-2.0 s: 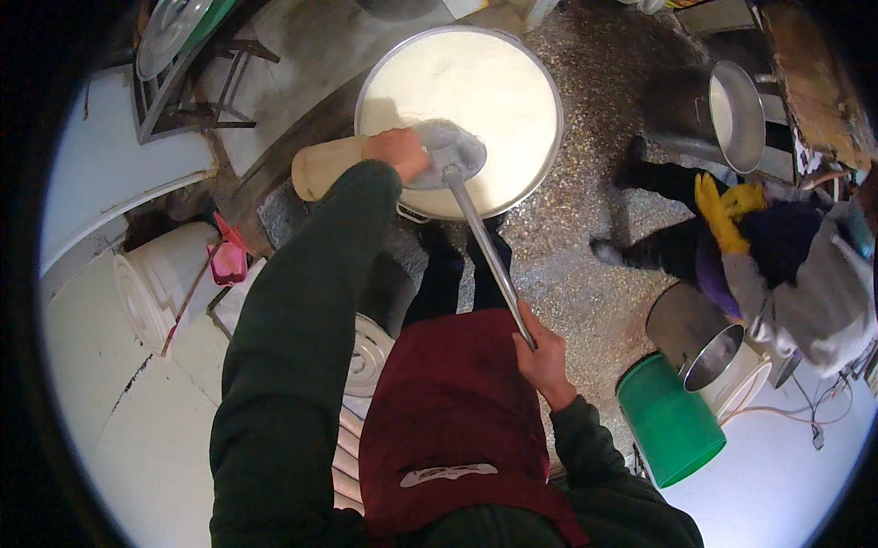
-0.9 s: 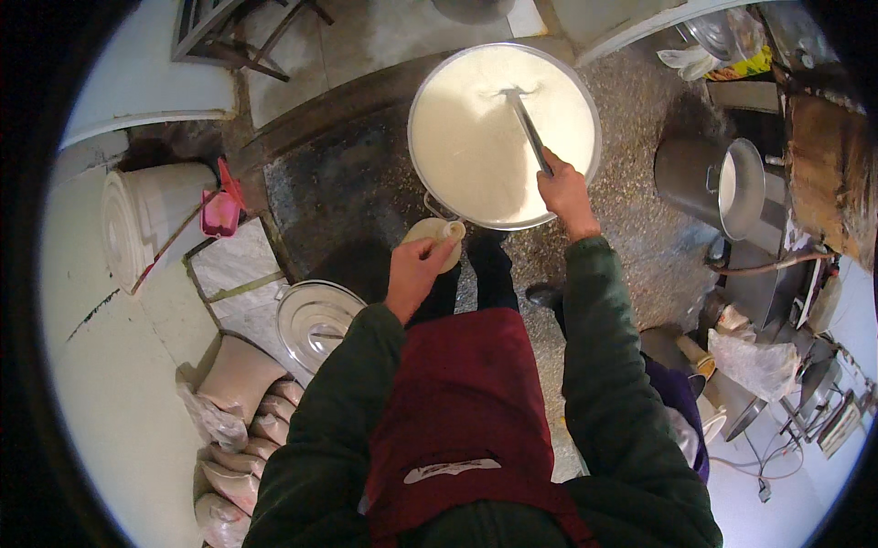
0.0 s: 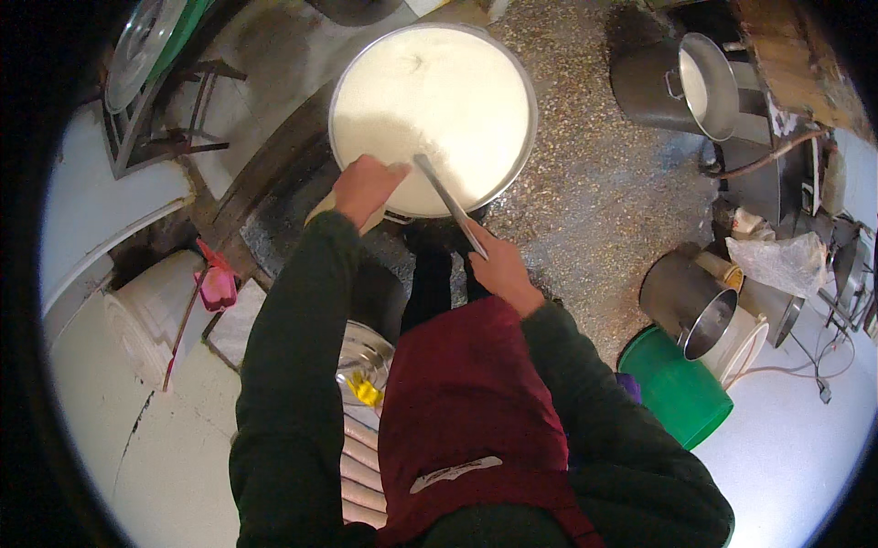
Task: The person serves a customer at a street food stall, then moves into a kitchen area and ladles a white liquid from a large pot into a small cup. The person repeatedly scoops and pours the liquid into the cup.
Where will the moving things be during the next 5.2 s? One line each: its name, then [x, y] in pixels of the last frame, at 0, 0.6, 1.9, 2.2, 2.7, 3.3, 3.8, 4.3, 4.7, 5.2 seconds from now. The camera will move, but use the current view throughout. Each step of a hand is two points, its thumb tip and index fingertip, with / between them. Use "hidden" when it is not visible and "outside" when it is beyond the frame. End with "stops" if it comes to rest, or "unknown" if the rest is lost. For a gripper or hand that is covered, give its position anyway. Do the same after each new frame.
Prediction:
long-handled metal ladle: [442, 192] [458, 188] [433, 125] [436, 172] [440, 198] [447, 123] [434, 98] [434, 123] [435, 185] [437, 197]
translucent beige plastic bottle: [338, 210] [343, 193] [354, 243] [346, 234] [309, 183] [347, 212] [379, 257] [352, 254] [319, 233] [314, 187]
left hand: [406, 170]/[380, 185] [405, 164]/[383, 185] [363, 220]/[360, 244] [382, 185]/[364, 198] [398, 157]/[376, 154] [350, 192]/[348, 217] [390, 250]/[386, 275] [362, 236]/[359, 268] [377, 182]/[362, 200] [398, 162]/[381, 163]
right hand: [473, 253]/[468, 217] [528, 322]/[530, 288] [455, 155]/[446, 129] [460, 208]/[453, 175] [503, 313]/[503, 277] [515, 268]/[517, 228] [480, 153]/[473, 120] [459, 151]/[450, 126] [464, 228]/[456, 193] [505, 323]/[506, 285]

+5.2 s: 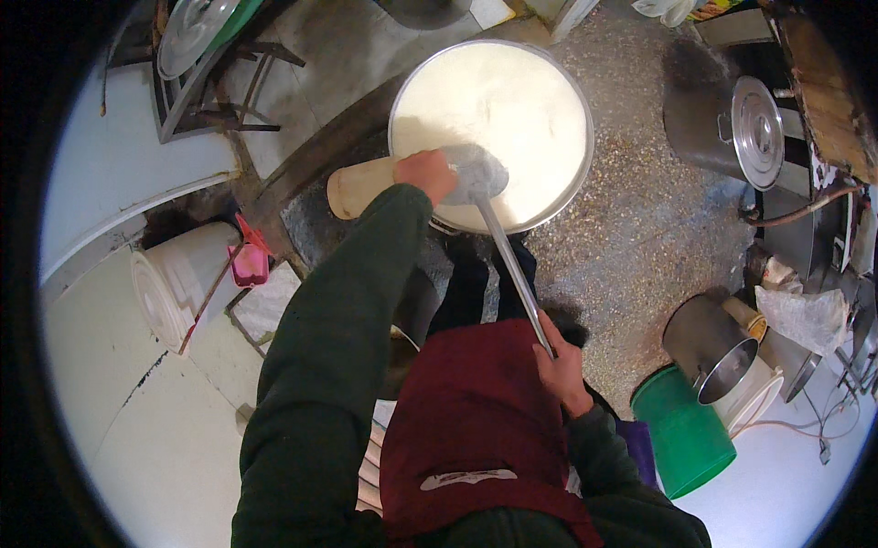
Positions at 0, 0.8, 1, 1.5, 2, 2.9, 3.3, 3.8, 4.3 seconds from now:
long-handled metal ladle: [488, 215] [505, 115] [497, 111] [494, 132] [495, 191] [518, 173] [509, 131] [503, 132] [496, 185]
translucent beige plastic bottle: [368, 186] [432, 253] [432, 259] [399, 240] [383, 221] [393, 193] [451, 254] [420, 251] [402, 240]
left hand: [454, 175]/[436, 173] [442, 247]/[434, 272] [447, 253]/[435, 278] [410, 225]/[403, 250] [443, 180]/[421, 194] [442, 170]/[424, 189] [465, 247]/[449, 269] [456, 243]/[442, 262] [446, 192]/[433, 217]
right hand: [536, 346]/[543, 310] [547, 225]/[554, 186] [544, 184]/[544, 149] [515, 163]/[512, 138] [517, 239]/[515, 202] [563, 328]/[573, 290] [547, 242]/[553, 204] [530, 167]/[522, 140] [515, 218]/[510, 191]

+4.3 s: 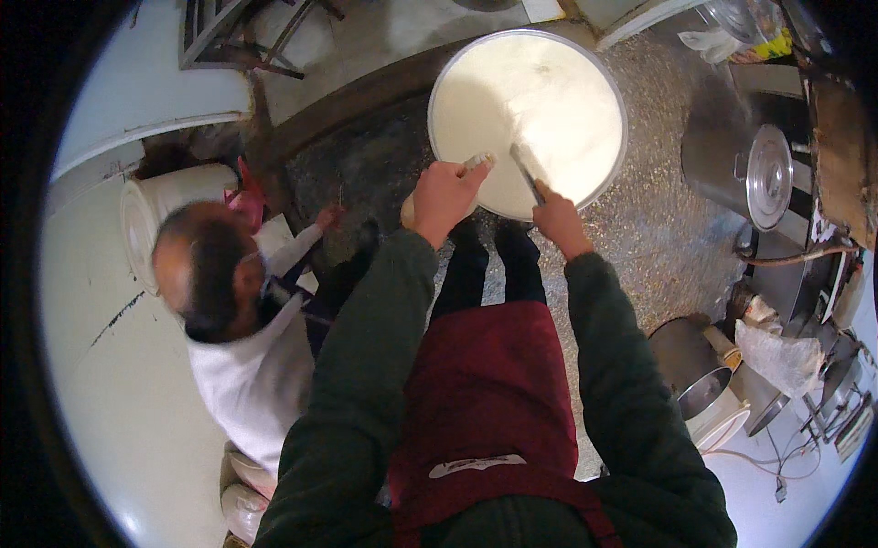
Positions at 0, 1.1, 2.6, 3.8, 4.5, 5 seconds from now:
long-handled metal ladle: [525, 171] [561, 165] [521, 184] [560, 112] [538, 121] [511, 190]
translucent beige plastic bottle: [432, 204] [446, 160] [401, 188] [444, 207] [423, 228] [390, 174]
left hand: [489, 165]/[467, 188] [489, 150]/[459, 170] [480, 159]/[454, 166] [442, 202]/[438, 227] [435, 201]/[426, 230] [481, 159]/[452, 154]
right hand: [539, 206]/[537, 180] [581, 325]/[598, 292] [530, 236]/[535, 202] [576, 234]/[589, 201] [551, 156]/[548, 132] [516, 250]/[523, 217]

